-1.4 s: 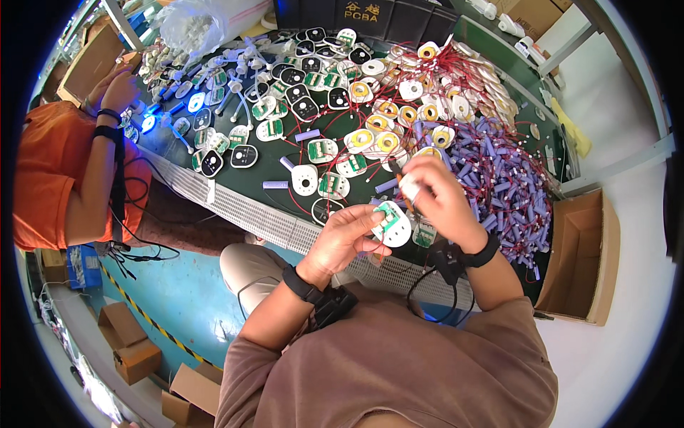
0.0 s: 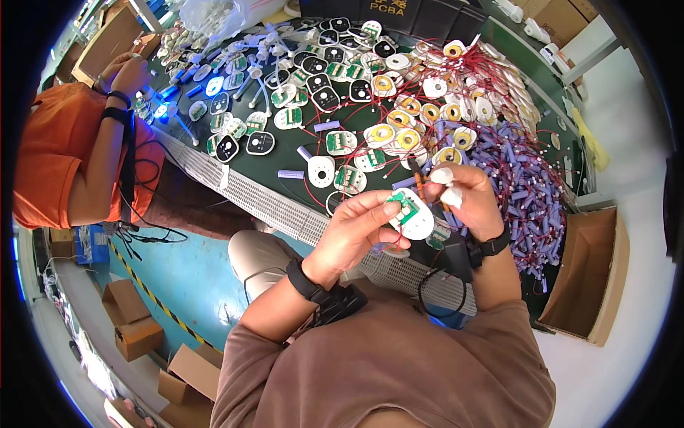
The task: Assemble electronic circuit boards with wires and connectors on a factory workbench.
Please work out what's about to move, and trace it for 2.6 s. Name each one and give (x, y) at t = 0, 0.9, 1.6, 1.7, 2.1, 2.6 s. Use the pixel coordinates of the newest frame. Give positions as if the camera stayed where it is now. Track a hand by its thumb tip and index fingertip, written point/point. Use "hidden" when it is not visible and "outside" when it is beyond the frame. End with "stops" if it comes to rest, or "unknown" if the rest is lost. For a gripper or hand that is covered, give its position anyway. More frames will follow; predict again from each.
white oval housing with green circuit board and wires: (409, 214) (379, 222) (376, 229) (377, 229) (375, 229) (377, 214)
left hand: (390, 205)/(407, 198) (378, 210)/(378, 207) (375, 217)/(373, 211) (375, 216)/(374, 212) (375, 217)/(374, 213) (368, 214)/(373, 210)
right hand: (441, 189)/(430, 175) (398, 206)/(387, 182) (395, 216)/(394, 205) stops

